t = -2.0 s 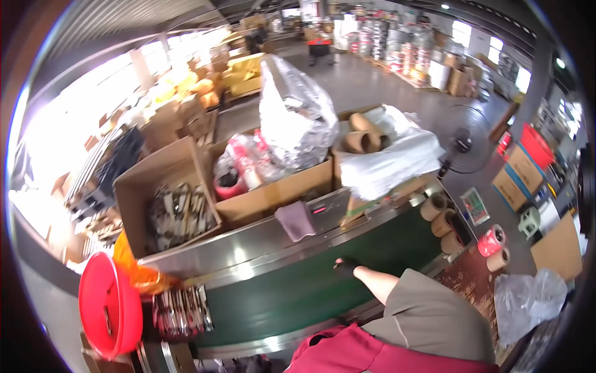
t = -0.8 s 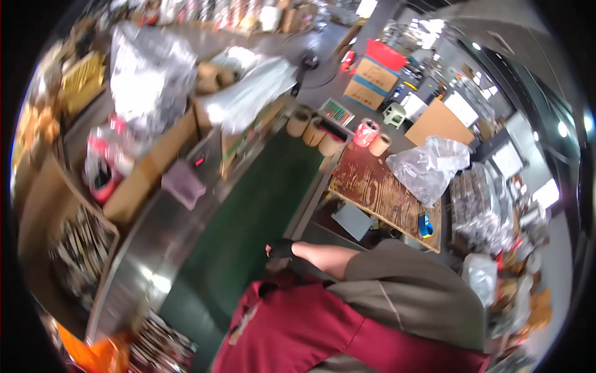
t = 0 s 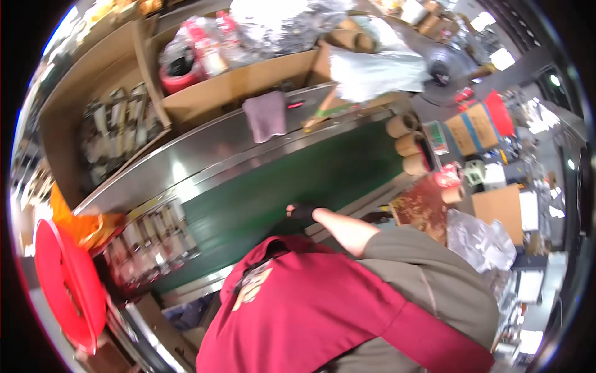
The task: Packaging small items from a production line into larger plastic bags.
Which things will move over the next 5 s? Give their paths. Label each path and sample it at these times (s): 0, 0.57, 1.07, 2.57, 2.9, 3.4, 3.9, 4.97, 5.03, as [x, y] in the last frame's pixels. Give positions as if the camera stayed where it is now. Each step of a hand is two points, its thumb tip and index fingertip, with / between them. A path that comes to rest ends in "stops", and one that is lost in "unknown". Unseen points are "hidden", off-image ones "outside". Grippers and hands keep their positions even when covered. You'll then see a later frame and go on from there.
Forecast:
bundle of wrapped cutlery packets: [152, 244] [152, 244] [149, 224] outside outside outside outside stops
left hand: [203, 345]/[192, 335] [134, 287]/[128, 279] [132, 272]/[129, 268] [234, 331]/[229, 316] outside outside outside outside outside
right hand: [289, 215]/[290, 215] [292, 187]/[294, 187] [269, 186]/[282, 172] [236, 329]/[232, 322] outside outside outside [142, 279]/[138, 271] [144, 275]/[138, 265]

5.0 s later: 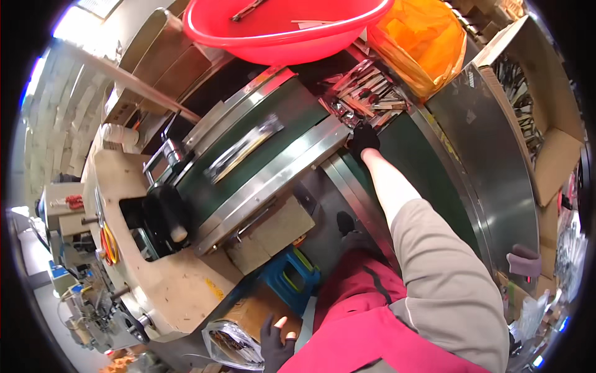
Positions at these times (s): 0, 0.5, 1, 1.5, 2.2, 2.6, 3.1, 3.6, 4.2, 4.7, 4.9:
bundle of wrapped cutlery packets: [235, 345] [235, 345] [235, 345] [235, 345] [235, 345] [235, 345] [235, 345] [235, 345] [245, 363] outside outside
clear plastic liner bag: [233, 345] [233, 345] [233, 345] [233, 345] [233, 345] [233, 345] [233, 345] [233, 345] [246, 363] outside outside
long clear cutlery wrapper: hidden [366, 129] [403, 131] outside hidden hidden hidden hidden hidden hidden hidden
handful of wrapped cutlery packets: hidden hidden hidden hidden [501, 87] [528, 82] [535, 92] hidden hidden hidden hidden
left hand: [288, 332]/[278, 319] [333, 262]/[332, 240] [330, 278]/[327, 259] [344, 266]/[344, 246] [331, 269]/[328, 256] [327, 289]/[321, 272] [283, 337]/[283, 330] [220, 364]/[212, 363] [257, 356]/[257, 354] outside outside
right hand: [351, 138]/[360, 127] [376, 147]/[378, 138] [427, 137]/[429, 136] outside [492, 89]/[501, 99] [517, 95]/[524, 104] [528, 101]/[528, 101] [290, 280]/[292, 265] [258, 354]/[265, 349] outside outside

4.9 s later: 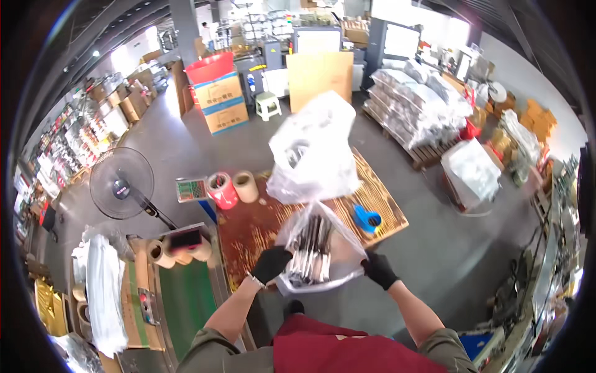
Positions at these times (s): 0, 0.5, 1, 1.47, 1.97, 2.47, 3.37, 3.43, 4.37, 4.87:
clear plastic liner bag: [317, 248] [285, 235] [292, 241] [289, 232] [289, 234] [289, 236] [277, 246] [270, 233] [349, 123] [346, 129]
blue tape dispenser: [367, 219] [367, 219] [371, 216] [358, 218] [301, 242] [339, 241] [355, 232] stops
large translucent plastic sack: [314, 151] [314, 151] [314, 151] [314, 151] [314, 151] [314, 151] [314, 151] [314, 151] [326, 144] [331, 136]
left hand: [293, 255]/[288, 259] [306, 259]/[301, 255] [304, 280]/[301, 268] [308, 264]/[301, 254] [306, 264]/[302, 256] [294, 264]/[301, 252] [295, 265]/[290, 256] [282, 255]/[272, 246] [276, 136]/[279, 133] [288, 138]/[289, 137]
right hand: [364, 258]/[362, 257] [284, 230]/[280, 236] [350, 218]/[349, 209] [354, 219]/[356, 212] [309, 245]/[303, 234] [328, 249]/[332, 241] [291, 272]/[292, 258] [284, 272]/[286, 254] [356, 119]/[355, 120] [351, 120]/[352, 118]

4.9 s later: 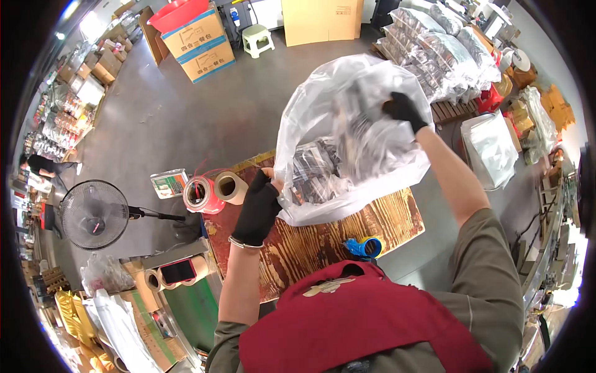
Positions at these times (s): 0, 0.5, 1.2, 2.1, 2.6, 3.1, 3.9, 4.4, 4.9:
clear plastic liner bag: [371, 129] [369, 141] hidden hidden hidden hidden hidden hidden hidden
large translucent plastic sack: [349, 145] [345, 151] [347, 126] stops
clear plastic liner bag: hidden hidden hidden [127, 349] [125, 353] outside outside outside outside
left hand: [283, 180]/[283, 178] [271, 206]/[268, 203] outside [130, 358]/[127, 358] [132, 366]/[130, 368] outside outside [462, 350]/[462, 353] [409, 372]/[405, 371]
right hand: [378, 110]/[380, 105] [322, 161]/[319, 151] [215, 284]/[212, 280] unknown

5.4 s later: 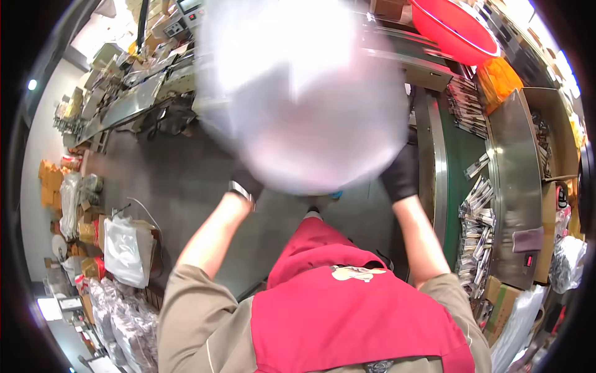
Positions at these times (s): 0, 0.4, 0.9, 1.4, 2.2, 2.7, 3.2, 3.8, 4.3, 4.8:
clear plastic liner bag: [303, 93] [312, 176] [317, 136] [302, 147] hidden hidden hidden hidden hidden hidden
bundle of wrapped cutlery packets: [477, 228] [477, 228] [477, 228] [477, 228] [488, 239] [488, 249] [487, 243] [471, 203] [486, 193] [497, 178]
left hand: [276, 155]/[275, 137] [303, 168]/[309, 157] [288, 102]/[291, 99] [299, 155]/[299, 154] [418, 166]/[417, 165] [467, 200]/[463, 187] [467, 218]/[474, 207] [467, 167]/[464, 164] [476, 189]/[473, 183] [493, 177]/[486, 178]
right hand: [378, 157]/[384, 146] [320, 198]/[313, 191] [351, 111]/[352, 104] [326, 153]/[330, 153] [487, 265]/[494, 265] [475, 271]/[480, 271] [474, 270]/[476, 283] [441, 285]/[433, 293] [475, 200]/[475, 211] [498, 203]/[487, 199]

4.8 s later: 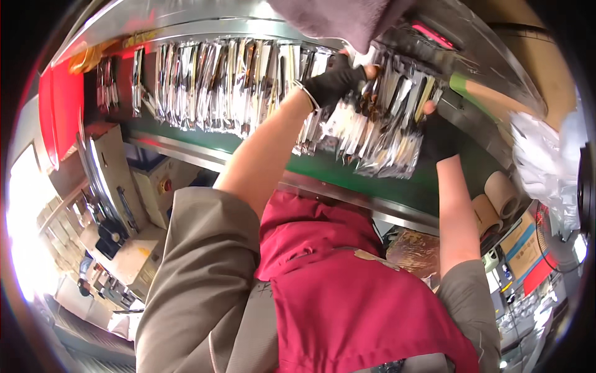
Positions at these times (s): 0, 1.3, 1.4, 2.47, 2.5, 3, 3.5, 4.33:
bundle of wrapped cutlery packets: [382, 117] [171, 299] [171, 290] [175, 264] [178, 264] hidden hidden hidden
bundle of wrapped cutlery packets: [223, 86] [223, 86] [223, 86] [223, 86] [223, 86] [223, 86] [236, 87] [212, 102]
left hand: [377, 78]/[368, 67] [163, 281]/[162, 274] [168, 273]/[170, 259] [203, 261]/[187, 254] [203, 262]/[188, 255] [147, 209]/[146, 205] [157, 95]/[149, 86] [192, 91]/[217, 75]
right hand: [433, 103]/[407, 103] [174, 289]/[159, 272] [177, 274]/[168, 254] [349, 165]/[354, 152] [359, 159]/[363, 149] [391, 110]/[394, 111] [376, 131]/[387, 125] [248, 95]/[238, 98]

